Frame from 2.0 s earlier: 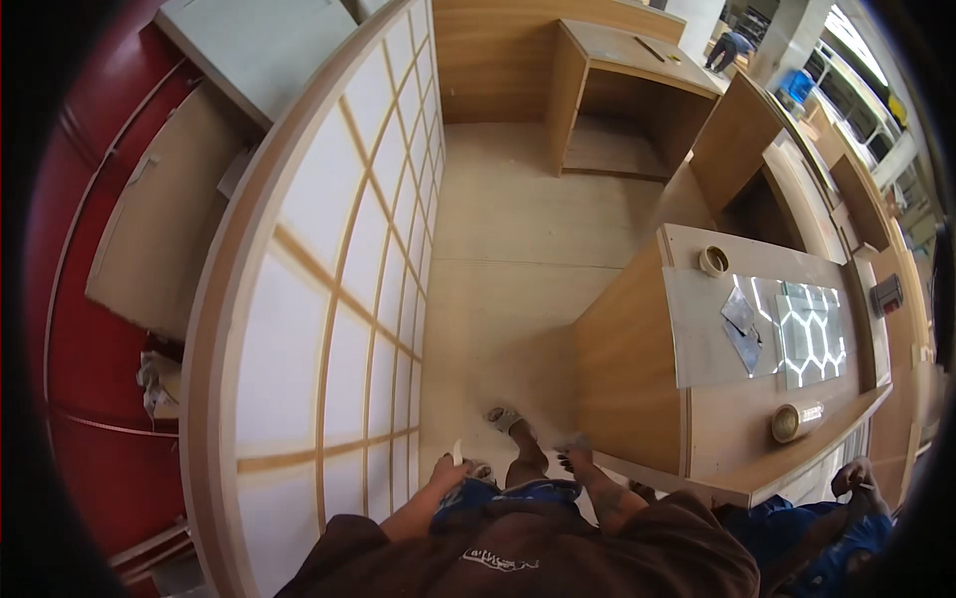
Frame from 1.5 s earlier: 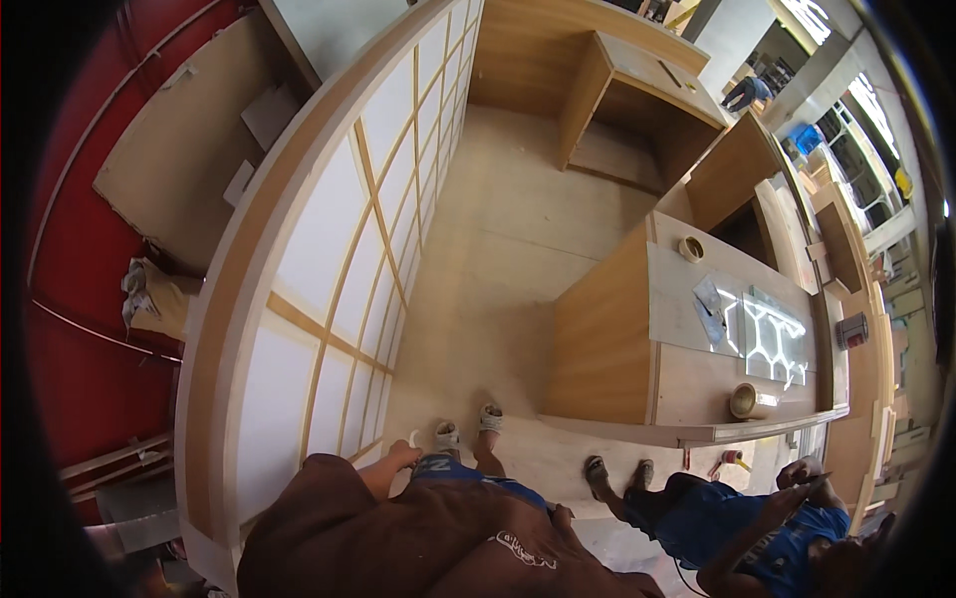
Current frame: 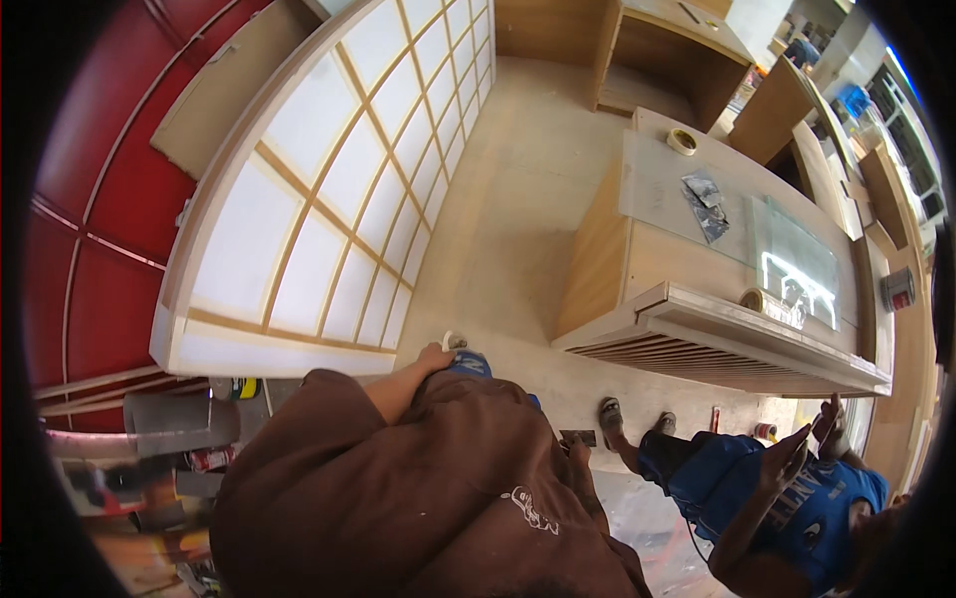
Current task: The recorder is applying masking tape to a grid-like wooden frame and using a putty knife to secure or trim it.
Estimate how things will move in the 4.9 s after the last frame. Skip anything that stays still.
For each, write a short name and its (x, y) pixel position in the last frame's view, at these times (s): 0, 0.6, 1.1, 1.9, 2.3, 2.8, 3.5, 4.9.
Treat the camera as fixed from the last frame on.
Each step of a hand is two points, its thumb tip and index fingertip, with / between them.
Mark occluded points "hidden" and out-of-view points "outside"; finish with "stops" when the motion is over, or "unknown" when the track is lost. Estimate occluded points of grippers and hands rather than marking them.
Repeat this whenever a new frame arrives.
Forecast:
flat metal putty scraper: (578, 438) (593, 466) (574, 437) (562, 449) (568, 433) (563, 445) (566, 445) (517, 462)
small cream strip of masking tape: (447, 341) (456, 349) (408, 357) (413, 363) (411, 362) (410, 352) (415, 341) (454, 334)
left hand: (455, 351)/(441, 352) (460, 355)/(443, 354) (419, 367)/(401, 364) (421, 371)/(406, 369) (419, 369)/(405, 369) (417, 359)/(404, 361) (420, 346)/(408, 348) (450, 350)/(447, 346)
right hand: (576, 427)/(566, 429) (571, 451)/(563, 457) (571, 429)/(561, 432) (556, 443)/(548, 444) (562, 428)/(555, 429) (558, 440)/(549, 441) (561, 437)/(552, 439) (505, 458)/(503, 470)

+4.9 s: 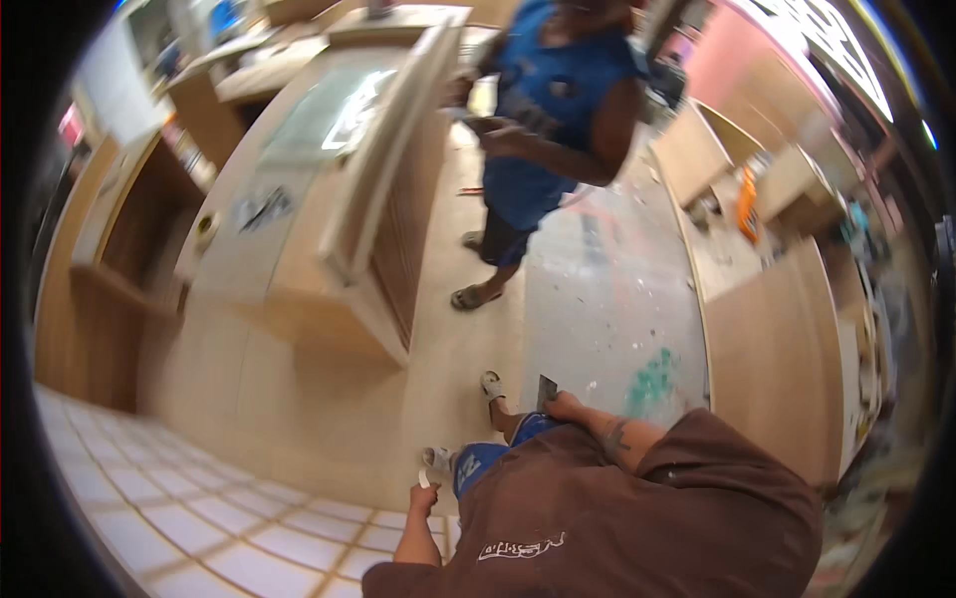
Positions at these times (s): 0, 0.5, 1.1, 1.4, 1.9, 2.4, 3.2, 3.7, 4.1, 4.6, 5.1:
flat metal putty scraper: (547, 392) (549, 370) (587, 365) (627, 336) hidden hidden (677, 245) (653, 253) (636, 164) (613, 161) (565, 96)
small cream strip of masking tape: (424, 478) (414, 454) (575, 379) (627, 348) (705, 294) (659, 275) (580, 246) (575, 266) (547, 177) (515, 143) (484, 113)
left hand: (442, 480)/(439, 484) (427, 451)/(424, 458) (453, 395)/(447, 402) (510, 372)/(504, 376) (709, 301)/(695, 304) (594, 351)/(585, 362) (590, 245)/(588, 256) (575, 258)/(580, 264) (556, 175)/(548, 183) (562, 205)/(565, 213) (490, 110)/(491, 117)
right hand: (544, 404)/(557, 402) (543, 377)/(544, 388) (586, 359)/(575, 368) (625, 333)/(614, 349) (696, 497)/(689, 496) (706, 407)/(701, 410) (676, 245)/(675, 252) (675, 267)/(672, 275) (632, 162)/(630, 168) (609, 162)/(610, 168) (563, 96)/(564, 103)

